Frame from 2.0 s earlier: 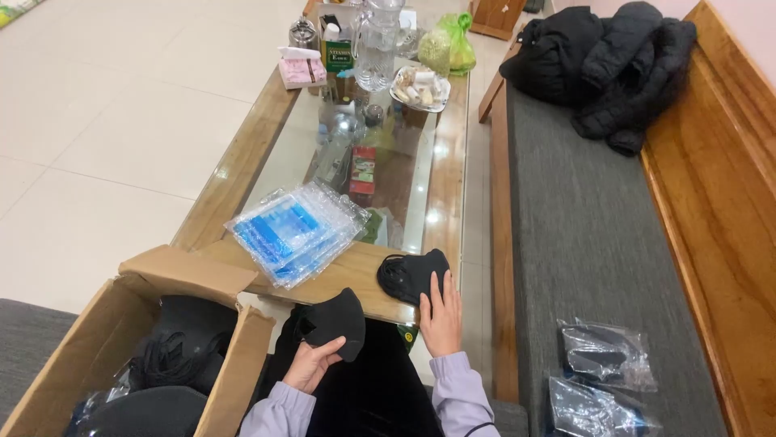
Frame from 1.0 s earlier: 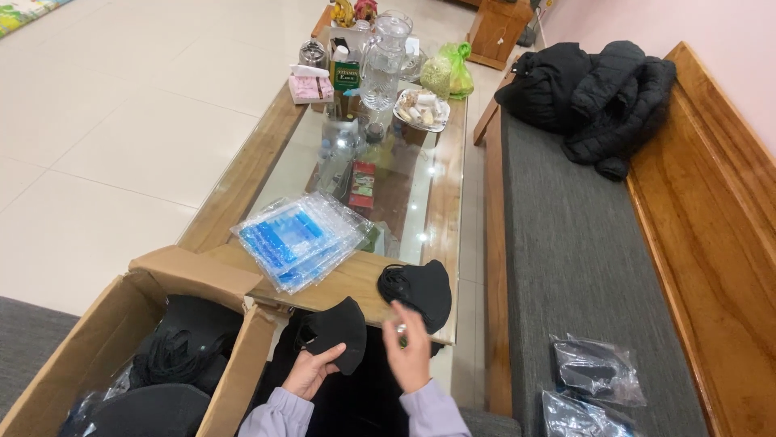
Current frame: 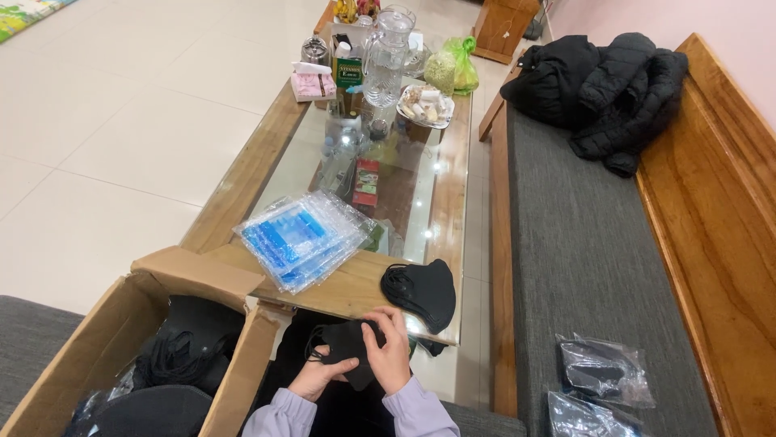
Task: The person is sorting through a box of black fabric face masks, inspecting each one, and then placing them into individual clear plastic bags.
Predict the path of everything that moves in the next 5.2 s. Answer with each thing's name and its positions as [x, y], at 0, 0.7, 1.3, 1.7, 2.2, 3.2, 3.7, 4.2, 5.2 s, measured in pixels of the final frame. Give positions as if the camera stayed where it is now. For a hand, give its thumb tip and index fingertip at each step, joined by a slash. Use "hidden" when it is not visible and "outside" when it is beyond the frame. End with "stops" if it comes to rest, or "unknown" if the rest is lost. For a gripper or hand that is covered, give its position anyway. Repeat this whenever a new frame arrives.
black fabric face mask: [346, 348] [335, 326] [336, 332] [333, 332] [335, 332] stops
black fabric face mask: hidden [344, 338] [380, 346] [426, 287] stops
left hand: [357, 360]/[358, 348] [344, 344]/[343, 335] [347, 350]/[343, 332] [350, 349]/[341, 332] [345, 350]/[345, 335] [346, 350]/[346, 336] [346, 350]/[344, 333] [345, 349]/[345, 331] [349, 352]/[349, 339]
right hand: [367, 324]/[363, 320] [354, 347]/[355, 331] [402, 316]/[391, 313] [443, 304]/[455, 296] [442, 305]/[457, 290] [420, 320]/[417, 308] unknown

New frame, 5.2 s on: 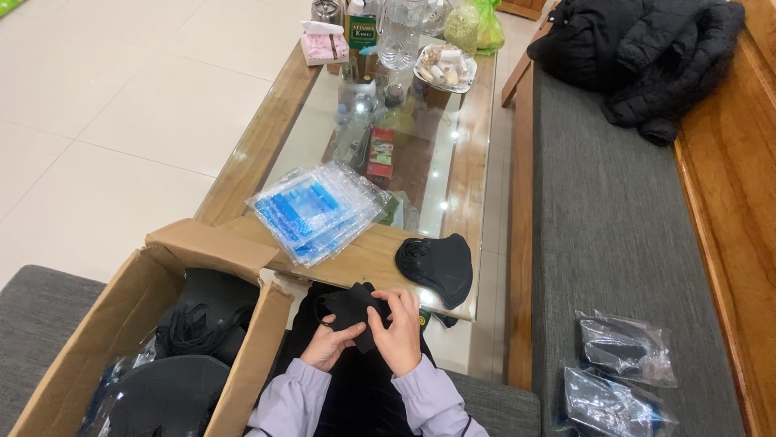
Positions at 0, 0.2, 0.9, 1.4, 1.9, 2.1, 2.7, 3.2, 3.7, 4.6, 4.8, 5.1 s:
black fabric face mask: [352, 311] [353, 311] [350, 308] [341, 302] [345, 304] [345, 305] [345, 306] [347, 307] [348, 309] [357, 317] [415, 274] [437, 266]
black fabric face mask: [356, 316] [358, 316] [369, 322] [439, 262] [438, 263] [437, 263] [436, 264] [437, 265] [438, 266] [438, 266] hidden hidden
right hand: [372, 310]/[371, 297] [368, 311]/[370, 307] [396, 306]/[381, 300] [455, 280]/[467, 271] [458, 280]/[470, 263] [456, 281]/[465, 265] [457, 282]/[462, 268] [458, 282]/[463, 268] [443, 298]/[439, 289] [380, 315]/[376, 309] [430, 283]/[434, 279] [461, 279]/[470, 272]

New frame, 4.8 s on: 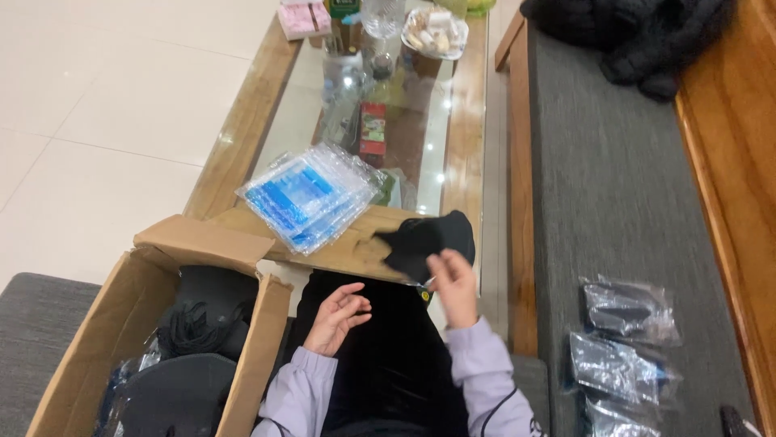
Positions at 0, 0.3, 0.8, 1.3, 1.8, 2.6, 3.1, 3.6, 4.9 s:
stack of black face masks: [443, 239] [443, 239] [443, 239] [432, 246] [433, 247] [433, 251] [434, 255] [433, 255] [420, 294]
black fabric face mask: [415, 250] [437, 240] [436, 239] hidden hidden hidden hidden hidden hidden
left hand: [360, 300]/[363, 285] [359, 301]/[361, 286] [358, 301]/[361, 285] [358, 299]/[361, 284] [409, 260]/[397, 220] [416, 262]/[425, 223] [421, 267]/[431, 235] [421, 265]/[436, 237] [417, 274]/[405, 247]
right hand: [431, 259]/[434, 255] [462, 252]/[470, 244] [455, 253]/[480, 236] [444, 254]/[463, 241] [430, 257]/[447, 245] [429, 266]/[434, 247] [432, 269]/[440, 240] [436, 270]/[440, 244] [420, 291]/[421, 269]

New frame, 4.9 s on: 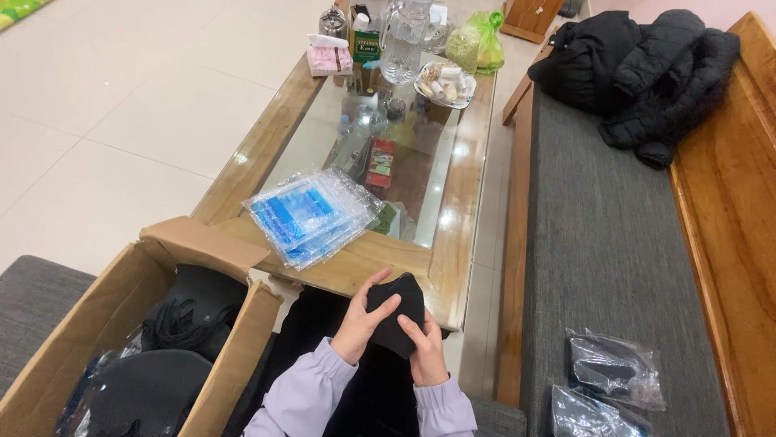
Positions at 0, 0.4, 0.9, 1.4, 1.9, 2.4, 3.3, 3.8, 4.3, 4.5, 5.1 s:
stack of black face masks: [395, 313] [397, 307] [424, 284] [423, 283] [455, 294] [428, 295] [423, 299] [421, 303] [401, 301] [405, 297] [387, 329]
clear plastic bag with blue label: hidden [308, 211] [308, 211] [317, 213] [379, 267] [377, 265] [393, 255] [407, 281] [391, 289] [395, 287] [384, 324]
left hand: [398, 297]/[390, 270] [394, 285]/[392, 271] [325, 253]/[327, 211] [318, 235]/[321, 225] [383, 313]/[378, 283] [396, 288]/[390, 283] [405, 291]/[405, 290] [395, 299]/[354, 270] [398, 305]/[392, 286] [396, 309]/[395, 293] [382, 318]/[391, 294]
right hand: [401, 316]/[404, 296] [398, 309]/[404, 291] [425, 282]/[433, 278] [422, 282]/[431, 279] [456, 290]/[466, 289] [425, 296]/[441, 287] [416, 293]/[426, 286] [422, 294]/[429, 289] [417, 313]/[430, 289] [427, 309]/[435, 289] [413, 323]/[417, 307]

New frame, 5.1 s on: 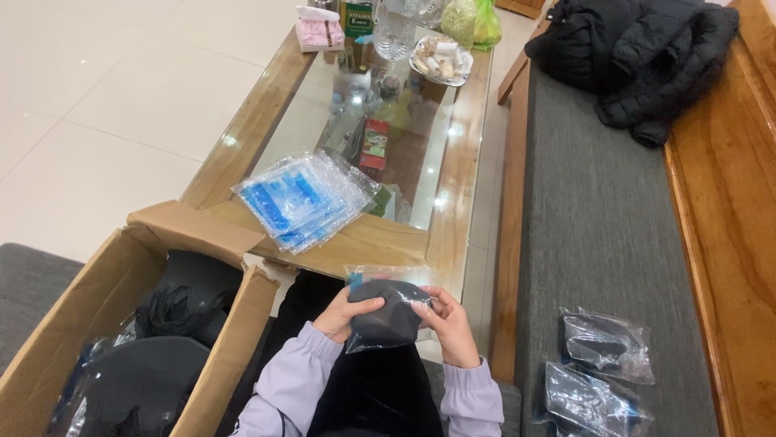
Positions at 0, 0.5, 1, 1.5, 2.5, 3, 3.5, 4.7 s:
stack of black face masks: [388, 312] [379, 279] [414, 265] [424, 268] [544, 425] outside outside hidden
clear plastic bag with blue label: [387, 307] [383, 276] [414, 260] [424, 266] [551, 432] outside outside hidden
left hand: [384, 301]/[391, 277] [368, 276]/[367, 260] [401, 284]/[400, 241] [412, 279]/[417, 251] [374, 315]/[377, 310] [370, 321]/[373, 315] [370, 321]/[373, 315] [135, 362]/[100, 326]
right hand: [414, 305]/[417, 290] [413, 298]/[439, 269] [418, 288]/[451, 250] [422, 286]/[450, 250] [540, 425]/outside outside outside [365, 316]/[359, 310]

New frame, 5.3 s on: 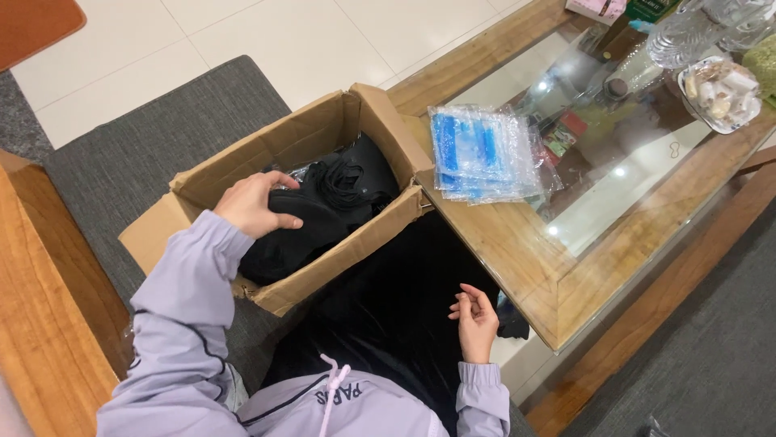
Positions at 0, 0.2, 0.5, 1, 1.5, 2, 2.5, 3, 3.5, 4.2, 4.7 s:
stack of black face masks: [297, 218] [273, 182] [400, 200] [534, 271] [517, 263] [502, 265] [470, 259] [457, 256] stops
left hand: [300, 225]/[295, 187] [263, 186]/[246, 150] [384, 214]/[390, 179] [532, 284]/[568, 259] [509, 273]/[539, 249] [497, 285]/[499, 269] [469, 279]/[469, 271] [455, 271]/[459, 259] [460, 272]/[455, 254] [463, 271]/[455, 250] [460, 268]/[455, 248]
right hand: [464, 295]/[460, 286] [464, 295]/[460, 287] [474, 298]/[484, 284] [533, 288]/[553, 275] [522, 282]/[538, 263] [518, 288]/[531, 271] [484, 285]/[516, 272] [484, 281]/[485, 278] [485, 280]/[495, 262] [481, 276]/[495, 263] [470, 276]/[489, 265]

